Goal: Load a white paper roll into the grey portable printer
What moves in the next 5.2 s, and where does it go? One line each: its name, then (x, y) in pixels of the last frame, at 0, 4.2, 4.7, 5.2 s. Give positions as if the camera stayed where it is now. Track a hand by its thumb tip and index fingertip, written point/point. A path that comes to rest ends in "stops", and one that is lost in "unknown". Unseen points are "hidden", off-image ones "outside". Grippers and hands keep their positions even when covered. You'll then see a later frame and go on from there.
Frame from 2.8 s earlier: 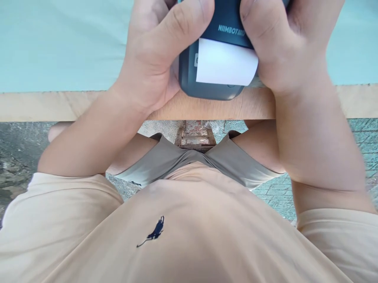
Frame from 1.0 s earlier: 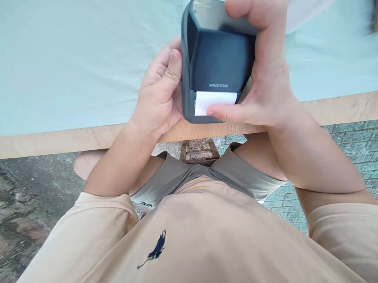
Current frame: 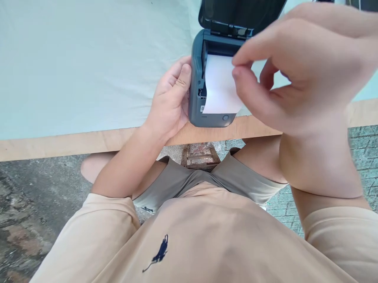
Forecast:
grey portable label printer: (217, 75) (219, 78) (211, 83) (206, 86)
left hand: (188, 59)/(205, 60) (188, 60)/(203, 68) (192, 71)/(204, 66) (194, 67)/(203, 68)

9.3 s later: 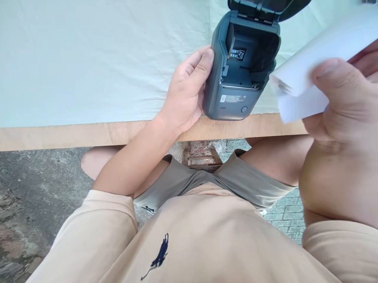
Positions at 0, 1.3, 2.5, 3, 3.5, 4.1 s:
grey portable label printer: (241, 67) (245, 66) (238, 69) (223, 77) (237, 66) (248, 61)
white paper roll with wide black core: (325, 63) (297, 87) hidden hidden (257, 66) (249, 68)
left hand: (211, 51)/(233, 58) (211, 49)/(237, 55) (214, 49)/(232, 50) (216, 57)/(228, 63) (211, 51)/(232, 56) (214, 48)/(237, 56)
right hand: (322, 57)/(336, 8) (277, 98)/(280, 81) unknown

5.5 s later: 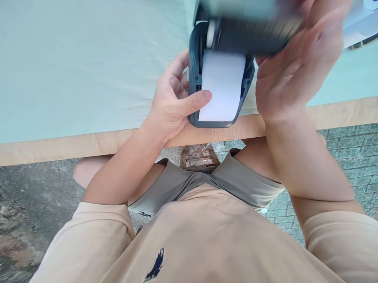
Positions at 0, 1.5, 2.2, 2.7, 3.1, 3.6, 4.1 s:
grey portable label printer: (220, 71) (227, 74) (228, 72) (224, 75) (222, 72) (209, 74) (222, 73)
white paper roll with wide black core: (223, 79) (221, 112) (221, 112) (221, 112) (221, 112) (220, 78) (308, 49)
left hand: (215, 93)/(210, 58) (194, 54)/(210, 68) (196, 56)/(208, 70) (190, 60)/(205, 65) (191, 57)/(210, 64) stops

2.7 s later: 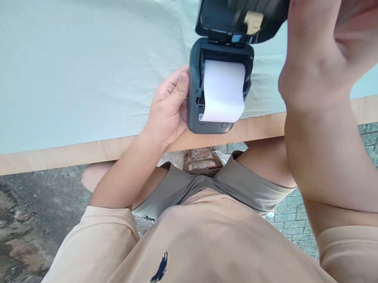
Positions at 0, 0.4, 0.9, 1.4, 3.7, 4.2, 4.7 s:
grey portable label printer: (220, 83) (217, 80) (205, 82) (217, 81) (217, 81) (217, 81) (211, 85)
white paper roll with wide black core: (224, 83) (224, 83) (213, 86) (292, 60) (296, 60) stops
white paper roll with narrow core: (340, 36) (340, 36) (340, 36) hidden (349, 24) (309, 37) (234, 62)
left hand: (186, 71)/(201, 74) (186, 68)/(205, 74) (185, 68)/(205, 71) (186, 68)/(205, 72) (186, 65)/(209, 69) (186, 65)/(205, 71) (184, 66)/(205, 70)

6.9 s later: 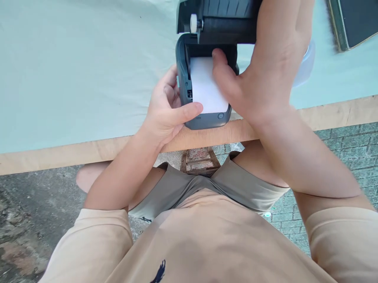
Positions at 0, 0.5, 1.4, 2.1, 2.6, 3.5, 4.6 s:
grey portable label printer: (206, 75) (203, 67) (203, 74) (202, 75) (202, 74) (202, 71) (207, 73)
white paper roll with narrow core: (207, 83) (209, 87) (207, 109) stops
left hand: (206, 108)/(199, 68) (205, 117)/(196, 63) (207, 115)/(197, 64) (206, 119)/(197, 65) (197, 87)/(198, 66) (168, 59)/(198, 60) (175, 59)/(197, 64)

